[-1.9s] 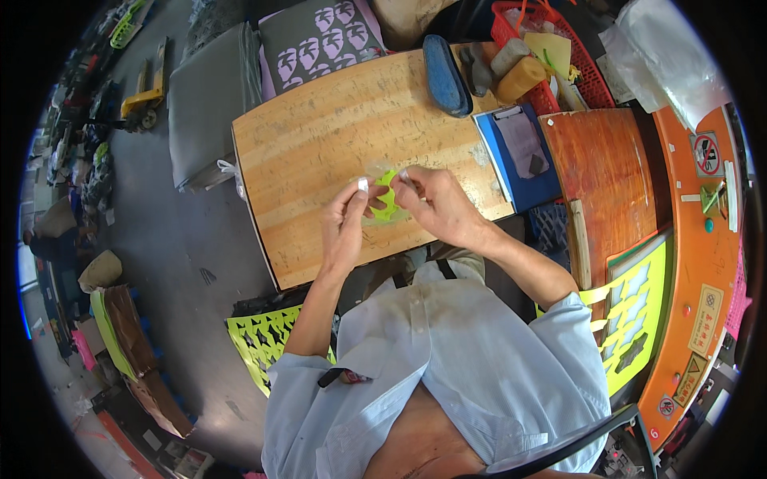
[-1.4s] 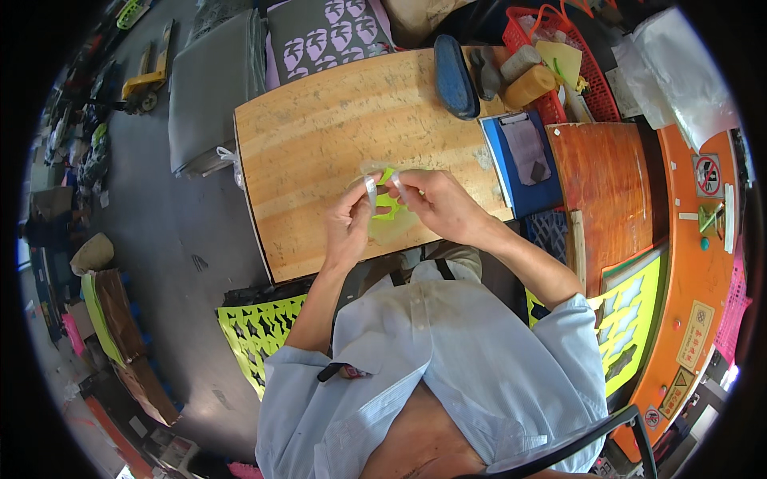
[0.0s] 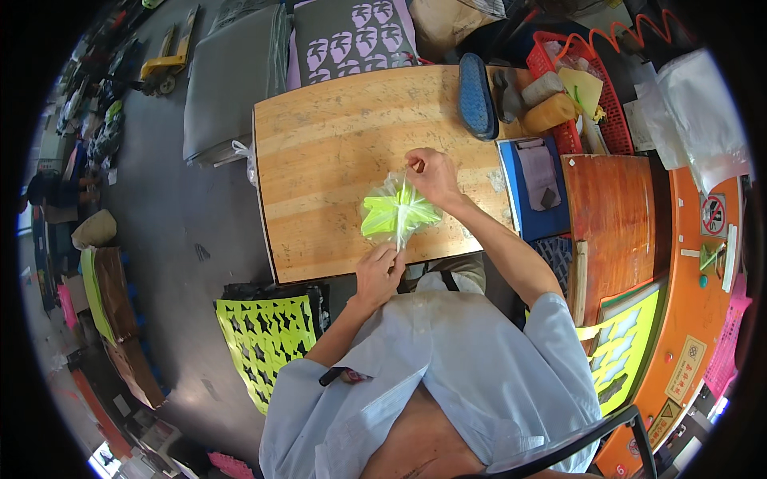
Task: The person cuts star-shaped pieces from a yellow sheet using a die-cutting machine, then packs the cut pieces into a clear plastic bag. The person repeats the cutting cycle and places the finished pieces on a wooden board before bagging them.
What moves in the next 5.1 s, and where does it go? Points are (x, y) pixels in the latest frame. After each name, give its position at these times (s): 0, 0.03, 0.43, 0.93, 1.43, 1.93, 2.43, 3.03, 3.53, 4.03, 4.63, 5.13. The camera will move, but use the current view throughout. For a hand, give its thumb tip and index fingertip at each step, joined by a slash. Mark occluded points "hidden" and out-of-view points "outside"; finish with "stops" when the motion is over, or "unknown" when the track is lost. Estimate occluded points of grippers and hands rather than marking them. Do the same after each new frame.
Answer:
clear plastic bag of yellow pieces: (398, 212) (397, 213) (396, 216) (392, 214) (358, 228) (357, 232) (315, 228) (290, 197) (423, 315) hidden hidden hidden
left hand: (404, 253)/(399, 252) (404, 254)/(399, 252) (405, 255)/(403, 256) (405, 255)/(401, 255) (432, 239)/(416, 217) (425, 216)/(427, 215) (314, 185)/(323, 185) (279, 203)/(265, 196) (502, 311)/(513, 304) (496, 361)/(499, 359) (471, 384)/(476, 383) (486, 347)/(481, 343)
right hand: (411, 167)/(409, 158) (409, 166)/(407, 158) (394, 177)/(392, 169) (404, 166)/(406, 159) (421, 221)/(410, 211) (419, 218)/(413, 203) (329, 189)/(319, 191) (455, 214)/(447, 204) (518, 324)/(541, 312) (493, 370)/(513, 368) (474, 388)/(484, 386) (472, 409)/(480, 408)

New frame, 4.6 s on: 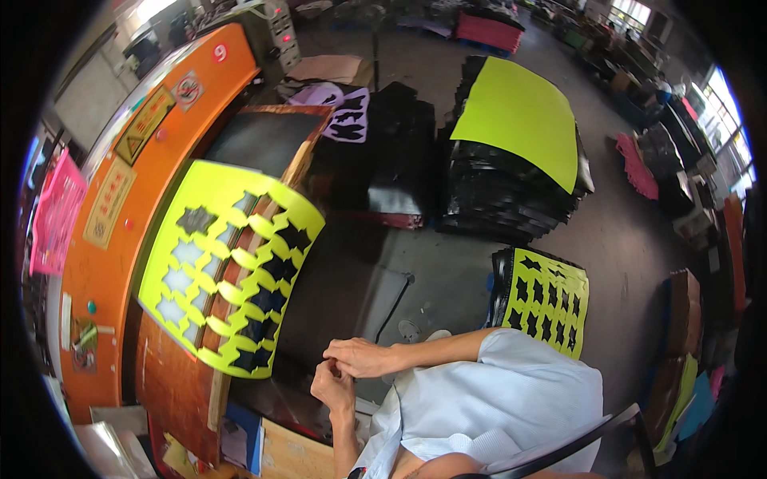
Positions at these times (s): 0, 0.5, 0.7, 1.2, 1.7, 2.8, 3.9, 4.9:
yellow sheet with star cutouts: (228, 263) (228, 263) (228, 263) (215, 259) (228, 262) (215, 250) (214, 210) (222, 257)
dark metal star-shaped cutting die: (195, 220) (195, 220) (195, 220) (196, 226) (267, 156) hidden hidden (253, 144)
left hand: (341, 363)/(335, 363) (318, 366)/(322, 369) (319, 367)/(321, 368) (250, 283)/(237, 279) (242, 273)/(249, 275) (281, 206)/(273, 222) (232, 319)/(235, 318) (200, 336)/(198, 346)
right hand: (338, 365)/(328, 358) (350, 330)/(342, 322) (320, 294)/(315, 290) (209, 242)/(204, 216) (270, 168)/(278, 152) (218, 164)/(231, 170) (197, 214)/(195, 204) (257, 171)/(259, 156)

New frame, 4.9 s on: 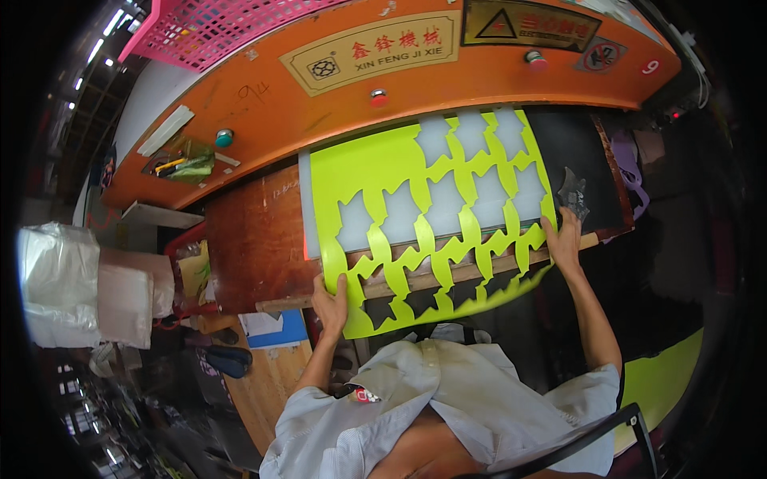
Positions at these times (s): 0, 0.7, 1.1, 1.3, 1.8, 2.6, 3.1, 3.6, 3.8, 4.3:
yellow sheet with star cutouts: (429, 216) (427, 213) (424, 202) (421, 199) (410, 190) (408, 201) (412, 185) (414, 198) (409, 206) (412, 223)
dark metal star-shaped cutting die: (573, 194) (570, 191) (570, 182) (571, 172) (324, 180) (325, 171) (325, 171) (325, 171) (325, 171) (339, 213)
reddish wooden sliding board with cutting pad: (255, 239) (255, 239) (257, 239) (258, 235) (251, 233) (249, 239) (247, 220) (250, 229) (249, 237) (260, 260)
left hand: (339, 275)/(325, 272) (330, 262)/(328, 270) (338, 274)/(333, 282) (339, 275)/(338, 285) (350, 282)/(348, 291) (333, 245)/(332, 251) (326, 208)/(325, 217) (328, 204)/(326, 215) (335, 231)/(330, 232) (332, 257)/(335, 252)
right hand: (546, 221)/(561, 208) (566, 218)/(588, 197) (562, 198)/(584, 182) (564, 186)/(579, 178) (331, 199)/(347, 172) (542, 113)/(537, 114) (453, 171)/(456, 167) (418, 197)/(426, 194) (424, 215)/(434, 205) (345, 230)/(361, 204)

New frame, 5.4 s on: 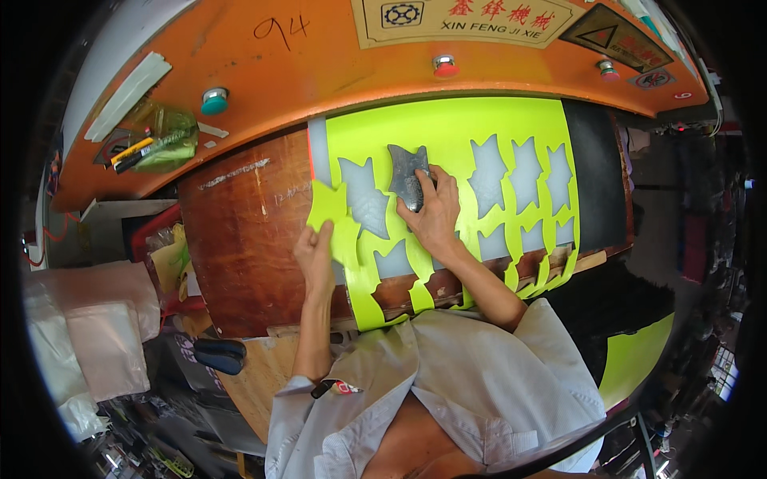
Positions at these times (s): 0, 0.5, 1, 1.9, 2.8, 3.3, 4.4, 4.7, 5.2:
yellow sheet with star cutouts: (453, 198) (461, 219) (461, 191) (470, 178) (479, 235) (479, 235) (472, 234) (471, 228) (472, 216)
dark metal star-shaped cutting die: (410, 176) (421, 167) hidden hidden (437, 200) (456, 232) (474, 246) (415, 201) (381, 192)
reddish wooden sliding board with cutting pad: (249, 237) (245, 240) (234, 200) (244, 174) (262, 241) stops
yellow star-shaped cut pieces: (332, 219) (322, 254) (313, 172) (316, 144) (381, 231) (449, 240) (301, 273) stops
left hand: (328, 221)/(331, 226) (330, 264)/(330, 266) (317, 179)/(317, 198) (305, 138)/(303, 150) (373, 236)/(379, 246) (449, 241)/(443, 220) (357, 253)/(358, 231) (360, 268)/(364, 243) (369, 265)/(363, 249)
right hand: (403, 199)/(420, 171) (449, 167)/(466, 153) (622, 157)/(615, 158) (467, 160)/(469, 156) (426, 226)/(455, 195) (458, 244)/(463, 217) (468, 269)/(488, 243) (410, 230)/(434, 197) (372, 218)/(393, 184)

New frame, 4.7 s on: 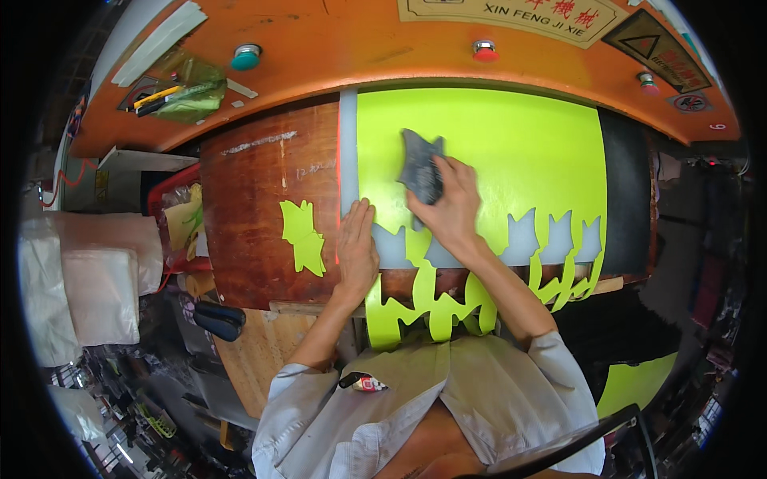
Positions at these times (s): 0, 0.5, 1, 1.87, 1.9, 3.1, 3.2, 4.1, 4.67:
yellow sheet with star cutouts: (479, 198) (479, 183) (493, 223) (501, 257) (499, 258) (494, 312) (494, 312) (514, 282) (507, 339)
dark metal star-shaped cutting die: (422, 169) (390, 162) (384, 170) hidden hidden (428, 298) (427, 296) (468, 215) hidden
reddish wooden sliding board with cutting pad: (267, 204) (267, 204) (261, 229) (261, 279) (261, 280) (287, 332) (287, 332) (273, 306) (277, 362)
left hand: (364, 238)/(369, 211) (372, 233)/(367, 216) (367, 277)/(362, 277) (364, 258)/(360, 259) (364, 257)/(361, 257) (420, 306)/(419, 313) (412, 309)/(417, 317) (404, 334)/(401, 327) (406, 331)/(397, 332)
right hand: (416, 195)/(440, 161) (378, 184)/(399, 150) (593, 167)/(584, 169) (500, 267)/(513, 257) (500, 265)/(512, 257) (425, 318)/(431, 287) (427, 316)/(431, 285) (481, 249)/(506, 230) (630, 379)/(633, 371)

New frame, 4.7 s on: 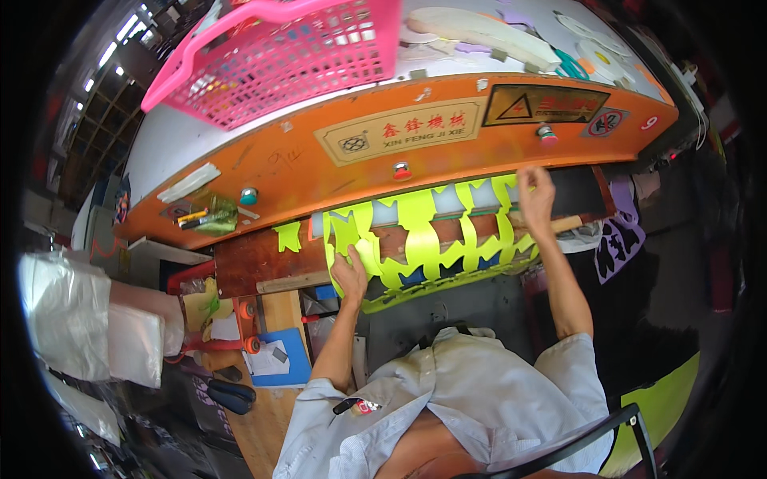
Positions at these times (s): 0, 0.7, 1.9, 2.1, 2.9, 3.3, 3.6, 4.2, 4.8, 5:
yellow sheet with star cutouts: (425, 234) (421, 239) (419, 252) (419, 252) (433, 268) (442, 270) (456, 288) (447, 282) (453, 316) (453, 316)
dark metal star-shaped cutting die: hidden hidden (396, 261) (400, 255) (421, 229) (430, 223) (432, 236) (434, 263) (436, 288) (452, 314)
reddish wooden sliding board with cutting pad: (264, 261) (262, 273) (273, 282) (273, 282) (266, 292) (267, 286) (271, 309) (267, 292) (273, 325) (273, 325)
yellow star-shaped cut pieces: (346, 235) (340, 245) (382, 261) (381, 263) (376, 311) (361, 275) (365, 277) (365, 273) (400, 334) (415, 325)
left hand: (350, 248)/(349, 262) (345, 254)/(344, 267) (383, 259)/(386, 259) (367, 267)/(376, 268) (374, 313)/(363, 309) (365, 286)/(351, 283) (365, 283)/(350, 279) (367, 284)/(354, 278) (391, 332)/(388, 324) (416, 328)/(412, 319)
right hand: (519, 173)/(521, 173) (462, 233)/(464, 233) (395, 261)/(396, 249) (397, 253)/(399, 244) (433, 230)/(445, 215) (560, 193)/(559, 196) (514, 297)/(518, 288) (478, 292)/(483, 280) (434, 312)/(455, 285) (451, 330)/(462, 302)

